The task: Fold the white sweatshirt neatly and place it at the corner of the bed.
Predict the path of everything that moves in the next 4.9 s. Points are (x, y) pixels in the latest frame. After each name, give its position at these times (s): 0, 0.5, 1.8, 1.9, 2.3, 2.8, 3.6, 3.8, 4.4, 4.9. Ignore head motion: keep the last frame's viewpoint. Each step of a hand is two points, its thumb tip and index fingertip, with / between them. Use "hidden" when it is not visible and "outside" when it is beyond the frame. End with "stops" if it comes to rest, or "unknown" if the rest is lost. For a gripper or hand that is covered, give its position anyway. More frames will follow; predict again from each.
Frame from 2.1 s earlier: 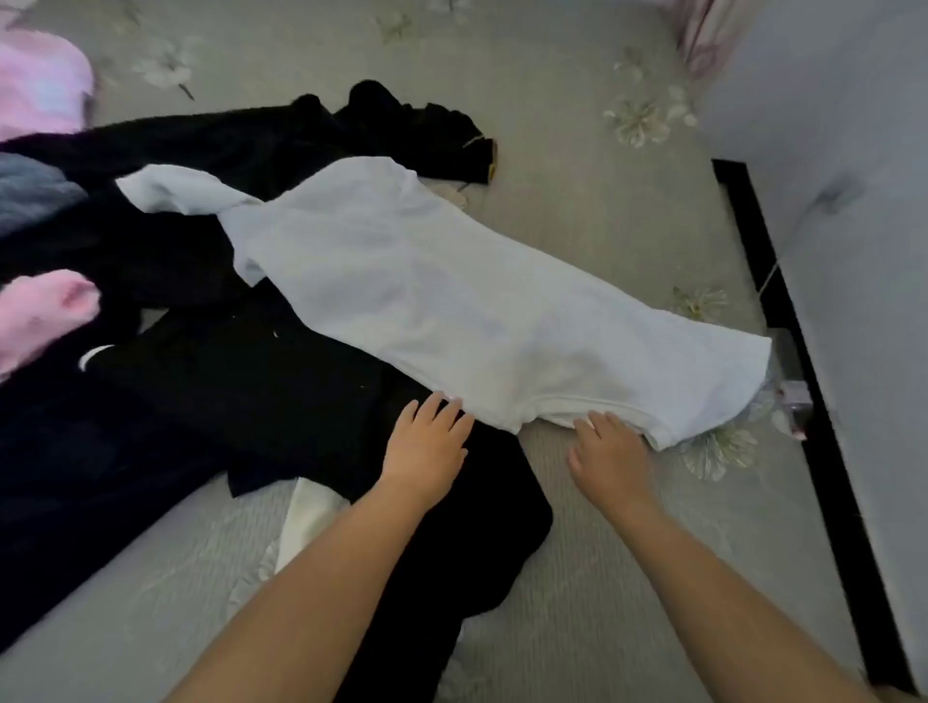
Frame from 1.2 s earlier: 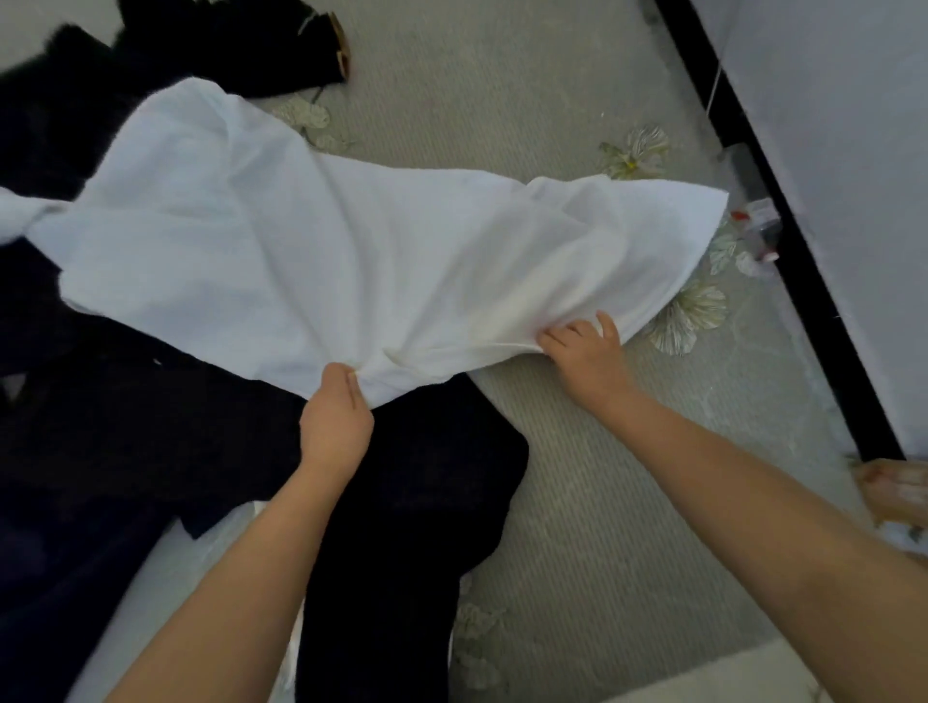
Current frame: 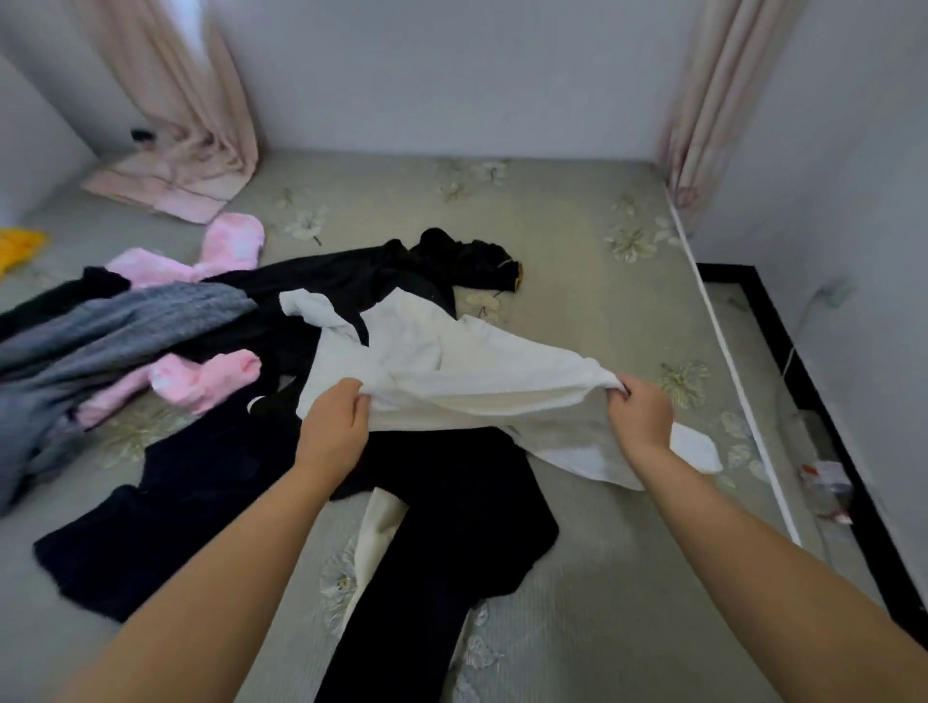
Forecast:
white sweatshirt: (471, 380) (469, 413) (424, 504) (432, 502) (438, 432) (443, 474) (433, 489) (431, 498) (400, 492) (407, 509)
right hand: (621, 389)/(610, 387) outside (584, 286)/(590, 289) (563, 298)/(569, 305) (529, 259)/(527, 260) (484, 397)/(491, 378) (512, 436)/(529, 428) (546, 477)/(552, 472) (404, 389)/(397, 383) (461, 467)/(470, 465)

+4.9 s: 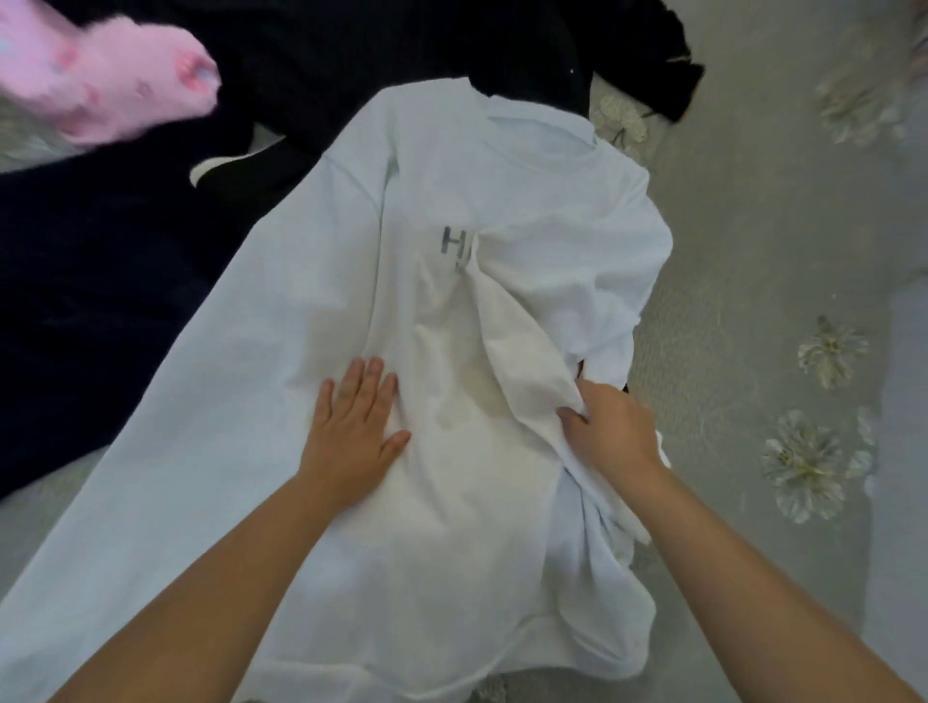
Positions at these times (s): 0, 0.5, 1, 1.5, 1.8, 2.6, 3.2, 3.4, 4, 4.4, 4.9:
white sweatshirt: (435, 406) (445, 392) (485, 362) (522, 342) (571, 331) (574, 332) (539, 351) (509, 347) (506, 311) (483, 323) (460, 355)
left hand: (409, 428)/(389, 362) (312, 337)/(283, 293) (463, 294)/(471, 238) (653, 257)/(613, 259) (668, 224)/(674, 235) (681, 246)/(671, 222) (535, 244)/(491, 224) (422, 214)/(399, 183) (373, 132)/(373, 77) (425, 229)/(395, 179) (341, 299)/(300, 252)
right hand: (563, 402)/(571, 398) (498, 264)/(491, 241) (671, 355)/(662, 343) (672, 387)/(672, 377) (681, 390)/(690, 373) (686, 394)/(674, 391) (693, 315)/(677, 322) (614, 247)/(598, 222) (618, 197)/(628, 172) (590, 302)/(613, 277) (514, 300)/(534, 260)

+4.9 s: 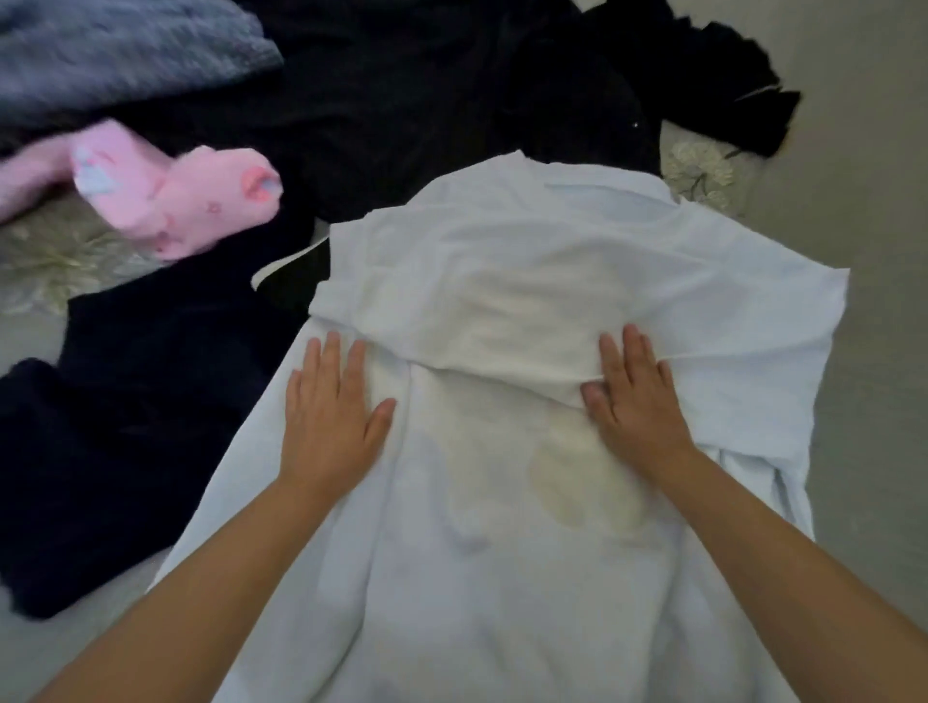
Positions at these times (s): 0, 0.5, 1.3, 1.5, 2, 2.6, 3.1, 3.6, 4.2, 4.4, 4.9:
white sweatshirt: (522, 449) (489, 509) (283, 321) (255, 320) (194, 351) (574, 458) (580, 435) (554, 438) (579, 401) (573, 391) (572, 382)
left hand: (390, 395)/(350, 345) (160, 595)/(176, 579) outside outside outside (723, 326)/(775, 264) (485, 402)/(510, 342) (424, 410)/(484, 356) (483, 220)/(486, 234) (506, 212)/(515, 198) (584, 295)/(553, 254)
right hand: (583, 380)/(605, 332) (329, 446)/(315, 389) (177, 300)/(192, 251) (174, 325)/(190, 270) (124, 378)/(132, 331) (786, 447)/(796, 394) (758, 407)/(756, 347) (738, 472)/(717, 413) (818, 306)/(810, 320) (800, 302)/(786, 308) (739, 290)/(764, 268)

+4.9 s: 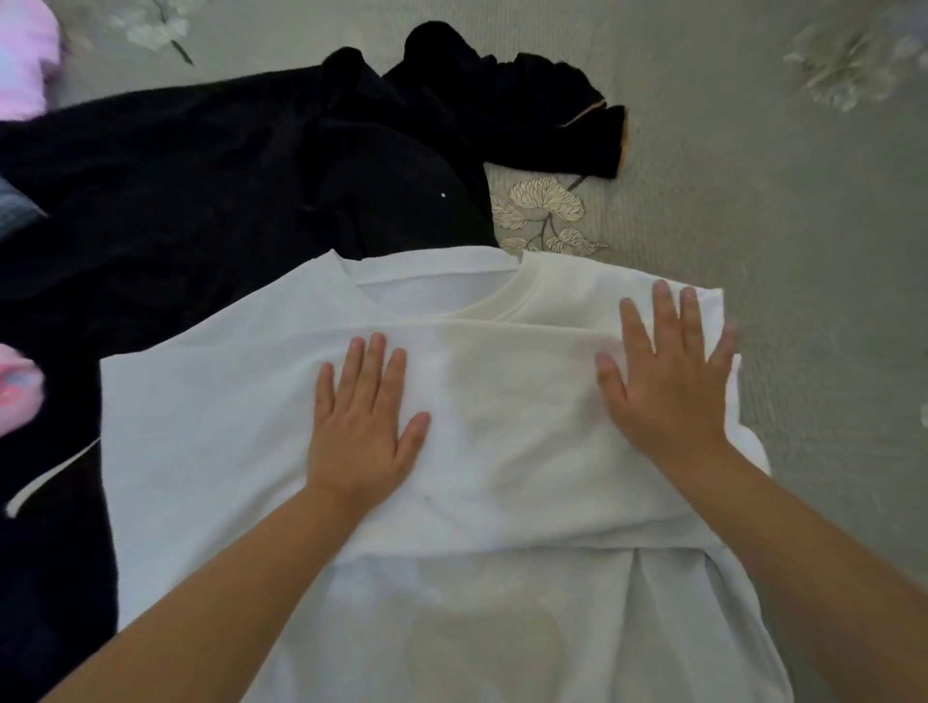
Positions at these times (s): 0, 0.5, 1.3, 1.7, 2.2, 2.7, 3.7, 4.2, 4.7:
white sweatshirt: (442, 515) (454, 537) outside outside outside outside outside outside outside
left hand: (427, 408)/(393, 357) (424, 406)/(393, 339) outside outside outside outside outside outside outside
right hand: (603, 351)/(628, 312) (594, 397)/(614, 349) outside outside outside outside outside outside outside

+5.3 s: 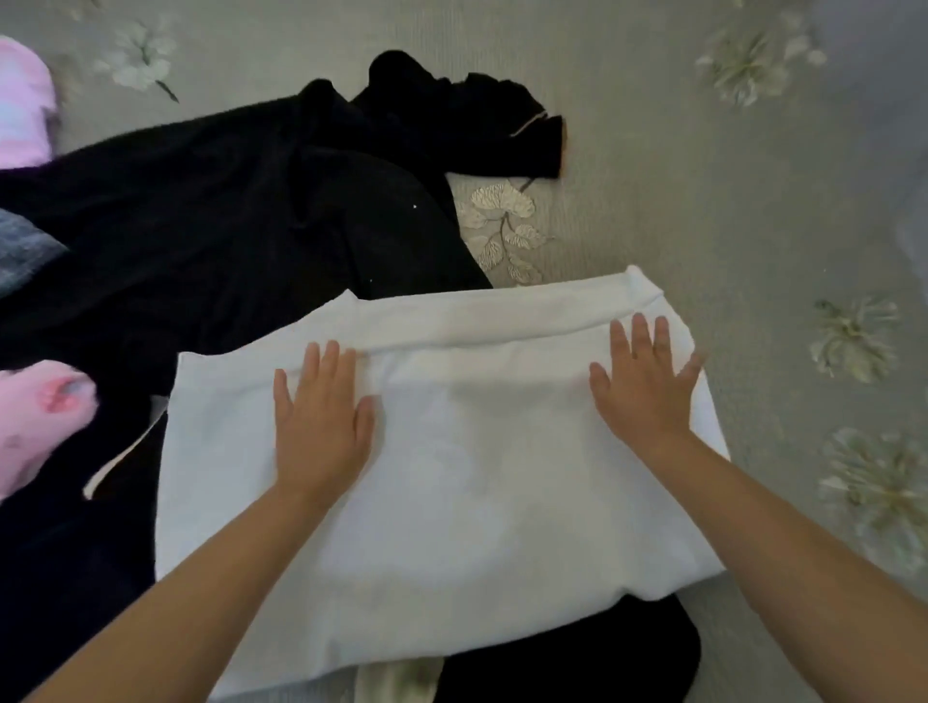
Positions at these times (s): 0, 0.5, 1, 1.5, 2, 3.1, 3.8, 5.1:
white sweatshirt: (442, 471) (454, 444) (592, 460) (619, 468) (504, 537) (281, 506) (157, 545) hidden
left hand: (370, 391)/(343, 352) (416, 426)/(383, 382) (646, 354)/(698, 326) (656, 343)/(657, 335) (497, 349)/(515, 346) (168, 465)/(216, 427) (120, 474)/(188, 439) unknown
right hand: (598, 362)/(618, 319) (652, 389)/(664, 360) (695, 504)/(710, 506) (683, 502)/(696, 509) (690, 552)/(678, 543) (201, 581)/(235, 518) (285, 624)/(271, 599) unknown

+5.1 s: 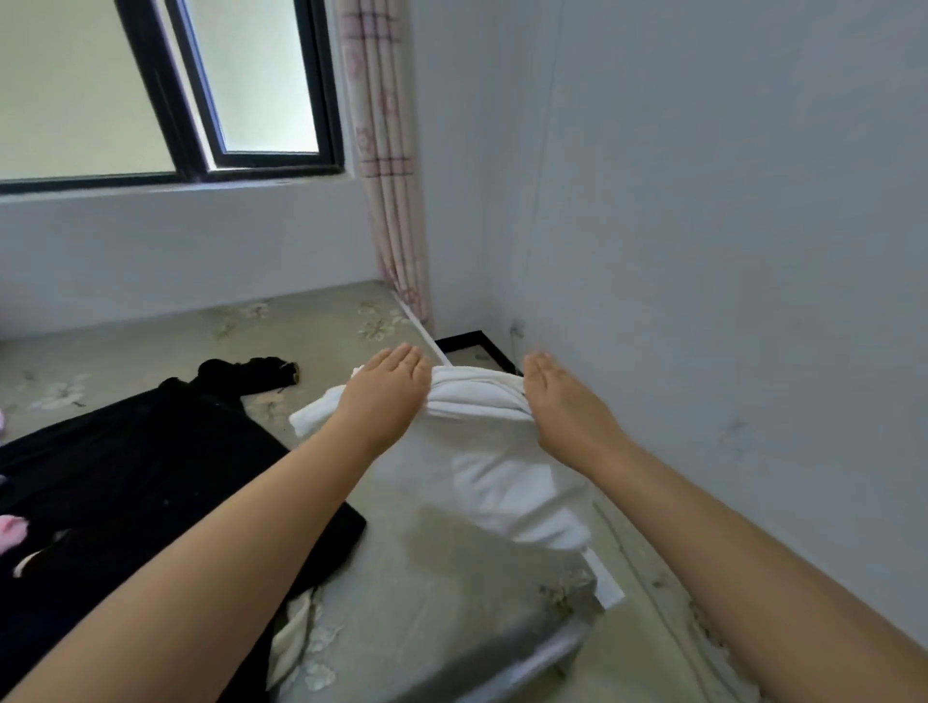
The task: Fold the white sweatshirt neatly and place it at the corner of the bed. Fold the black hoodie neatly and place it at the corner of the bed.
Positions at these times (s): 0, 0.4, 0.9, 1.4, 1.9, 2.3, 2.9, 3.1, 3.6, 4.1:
white sweatshirt: (471, 442) (631, 380) (627, 310) (507, 276) (402, 292) (348, 317) (324, 350) (322, 352) (319, 343) (319, 343)
left hand: (413, 377)/(435, 336) (675, 287)/(690, 256) (670, 218)/(680, 195) (535, 192)/(536, 177) (416, 200)/(415, 194) (342, 220)/(342, 218) (340, 307)/(330, 301) (344, 311)/(332, 304) (351, 314)/(337, 317) (395, 353)/(380, 362)
right hand: (547, 397)/(526, 341) (809, 316)/(789, 264) (763, 227)/(749, 195) (592, 190)/(579, 168) (460, 200)/(446, 187) (383, 216)/(371, 215) (360, 299)/(350, 295) (363, 308)/(352, 298) (359, 301)/(346, 303) (362, 328)/(345, 333)

